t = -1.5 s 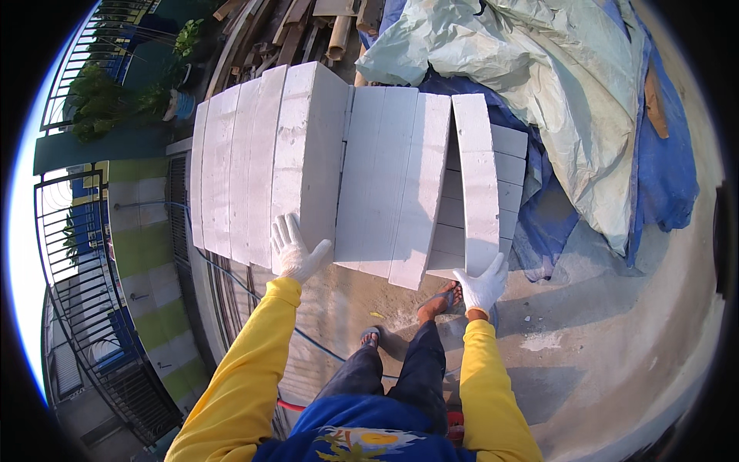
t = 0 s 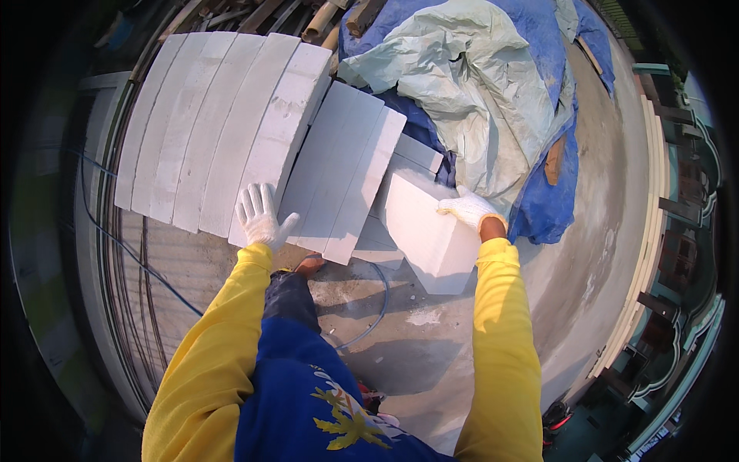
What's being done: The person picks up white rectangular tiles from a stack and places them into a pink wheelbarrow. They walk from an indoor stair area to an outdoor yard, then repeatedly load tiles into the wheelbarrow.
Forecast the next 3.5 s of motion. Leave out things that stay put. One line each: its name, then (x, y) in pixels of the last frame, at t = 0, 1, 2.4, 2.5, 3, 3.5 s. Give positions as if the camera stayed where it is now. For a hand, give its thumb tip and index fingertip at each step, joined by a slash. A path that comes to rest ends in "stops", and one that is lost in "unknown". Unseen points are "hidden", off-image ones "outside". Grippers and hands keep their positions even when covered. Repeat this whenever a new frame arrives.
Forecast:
white rectangular block: (430, 229) (420, 283) outside outside (361, 457) (359, 457)
left hand: (293, 216)/(261, 185) (330, 256)/(321, 238) outside/(376, 460) outside/(364, 459) (373, 460)/(368, 451) (372, 461)/(366, 451)
right hand: (442, 213)/(463, 190) (396, 311)/(420, 295) outside outside (354, 447)/(349, 433) (362, 447)/(360, 437)

